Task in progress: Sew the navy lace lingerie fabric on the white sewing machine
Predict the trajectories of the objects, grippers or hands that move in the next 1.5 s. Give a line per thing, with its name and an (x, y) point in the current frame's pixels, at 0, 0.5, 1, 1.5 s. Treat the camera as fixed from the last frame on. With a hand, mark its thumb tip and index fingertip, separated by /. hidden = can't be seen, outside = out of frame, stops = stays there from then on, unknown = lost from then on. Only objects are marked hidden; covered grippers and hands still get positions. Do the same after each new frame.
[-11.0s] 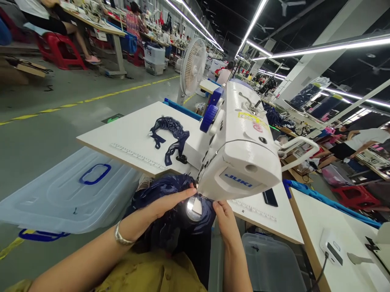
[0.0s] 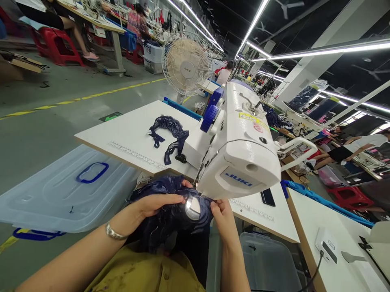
navy lace lingerie garment: (172, 211) (167, 214) (167, 216) (155, 232)
left hand: (184, 196)/(188, 188) (181, 201)/(182, 199) (184, 203)/(187, 208) (181, 261)/(179, 266)
right hand: (211, 201)/(210, 194) (210, 201)/(210, 197) (211, 209)/(211, 209) (192, 236)/(185, 224)

